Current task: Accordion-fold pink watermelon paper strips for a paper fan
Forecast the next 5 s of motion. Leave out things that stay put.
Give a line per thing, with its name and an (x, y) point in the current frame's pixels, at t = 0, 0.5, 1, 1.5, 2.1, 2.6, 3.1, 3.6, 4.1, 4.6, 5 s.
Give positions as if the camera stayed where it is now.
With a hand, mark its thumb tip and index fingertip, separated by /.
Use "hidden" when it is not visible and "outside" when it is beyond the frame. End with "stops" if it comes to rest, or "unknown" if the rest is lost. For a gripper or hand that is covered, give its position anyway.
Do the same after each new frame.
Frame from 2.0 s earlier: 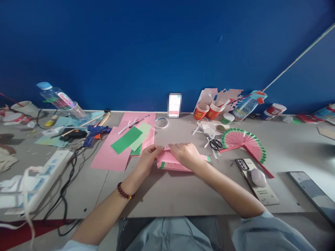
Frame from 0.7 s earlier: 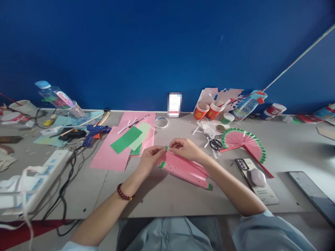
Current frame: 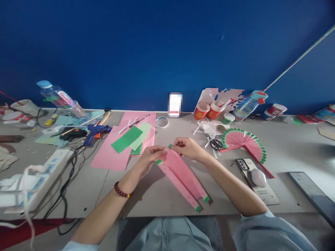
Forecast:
pink watermelon paper strip with green edges: (182, 176) (183, 176) (185, 175) (186, 175) (183, 178) (176, 164) (174, 153) (179, 155) (182, 157) stops
left hand: (167, 151)/(169, 152) (168, 152)/(168, 153) (168, 153)/(168, 153) (168, 153)/(167, 153) (168, 151)/(166, 154) (160, 143)/(157, 146) (153, 139)/(151, 142) (159, 145)/(158, 144) (158, 150)/(164, 149) (160, 153)/(167, 154) (159, 155)/(167, 154)
right hand: (172, 148)/(175, 151) (172, 150)/(175, 151) (171, 149)/(175, 151) (171, 150)/(175, 152) (170, 152)/(173, 155) (171, 154)/(170, 152) (193, 151)/(191, 151) (195, 146)/(195, 146) (197, 147)/(196, 149) (196, 148)/(193, 150) (196, 154)/(193, 152)

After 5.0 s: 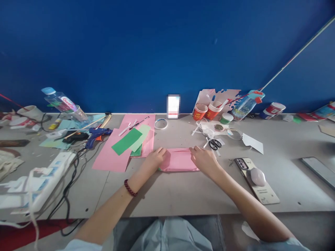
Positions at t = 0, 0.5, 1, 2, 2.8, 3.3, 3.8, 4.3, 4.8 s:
left hand: (159, 156)/(167, 155) (162, 156)/(170, 150) (174, 159)/(173, 148) (173, 162)/(174, 150) (176, 162)/(175, 151) (175, 163)/(175, 151) (175, 162)/(173, 149) (166, 153)/(169, 151) (163, 150)/(165, 151)
right hand: (195, 154)/(192, 152) (191, 157)/(189, 151) (188, 159)/(185, 149) (187, 160)/(185, 150) (182, 159)/(179, 148) (184, 158)/(182, 149) (190, 157)/(189, 151) (198, 151)/(192, 150) (199, 148)/(196, 146)

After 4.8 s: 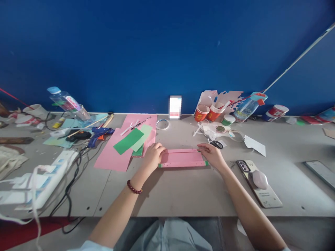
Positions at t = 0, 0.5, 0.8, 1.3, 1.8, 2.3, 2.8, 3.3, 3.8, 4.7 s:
left hand: (164, 151)/(167, 151) (161, 152)/(167, 152) (162, 152)/(167, 152) (160, 152)/(166, 153) (161, 152)/(164, 157) (161, 154)/(164, 157) (156, 158)/(163, 160) (169, 152)/(168, 154) (167, 153)/(170, 154) (164, 147)/(164, 141)
right hand: (201, 149)/(198, 147) (197, 150)/(194, 149) (197, 151)/(194, 150) (199, 151)/(197, 152) (200, 152)/(197, 154) (204, 157)/(196, 158) (203, 160)/(197, 159) (193, 152)/(192, 152) (194, 151)/(193, 153) (198, 148)/(198, 151)

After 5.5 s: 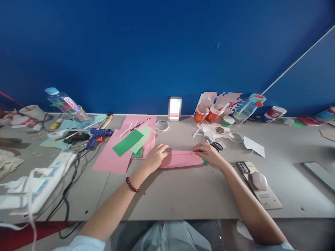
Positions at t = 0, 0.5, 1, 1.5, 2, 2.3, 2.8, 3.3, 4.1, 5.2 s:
left hand: (166, 153)/(170, 153) (159, 158)/(170, 154) (161, 156)/(170, 154) (160, 154)/(168, 153) (164, 152)/(169, 150) (166, 152)/(168, 153) (164, 154)/(167, 157) (159, 158)/(162, 164) (160, 158)/(172, 157) (165, 155)/(170, 157)
right hand: (196, 151)/(193, 152) (185, 155)/(178, 153) (193, 156)/(188, 155) (200, 151)/(196, 152) (201, 152)/(198, 152) (201, 153)/(198, 154) (202, 154)/(198, 157) (205, 161)/(196, 158) (200, 159)/(190, 157) (196, 159)/(192, 158)

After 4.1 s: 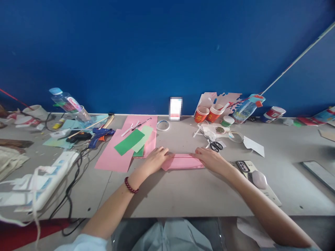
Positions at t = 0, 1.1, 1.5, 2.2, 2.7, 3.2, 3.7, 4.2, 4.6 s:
pink watermelon paper strip with green edges: (183, 162) (181, 161) (181, 159) (185, 160) (187, 152) (182, 150) (180, 151) (181, 149) (180, 146)
left hand: (161, 157)/(173, 156) (166, 154)/(171, 156) (166, 151)/(167, 153) (171, 162)/(171, 155) (174, 161)/(175, 157) (178, 162)/(180, 166) (167, 152)/(172, 155) (167, 152)/(170, 148) (162, 151)/(169, 147)
right hand: (201, 158)/(191, 156) (197, 158)/(192, 157) (196, 153)/(191, 153) (197, 152)/(193, 153) (203, 147)/(199, 146) (197, 154)/(193, 148) (195, 160)/(185, 160) (185, 161)/(178, 159) (195, 150)/(190, 148)

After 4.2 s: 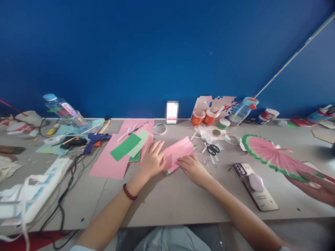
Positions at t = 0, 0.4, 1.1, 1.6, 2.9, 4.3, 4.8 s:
left hand: (163, 156)/(167, 152) (159, 156)/(166, 151) (159, 151)/(163, 147) (169, 159)/(164, 166) (170, 164)/(172, 158) (170, 164)/(172, 159) (167, 159)/(169, 160)
right hand: (182, 165)/(175, 163) (191, 154)/(187, 151) (192, 158)/(190, 157) (189, 160)/(188, 162) (190, 167)/(188, 149) (191, 159)/(190, 148) (194, 159)/(192, 159)

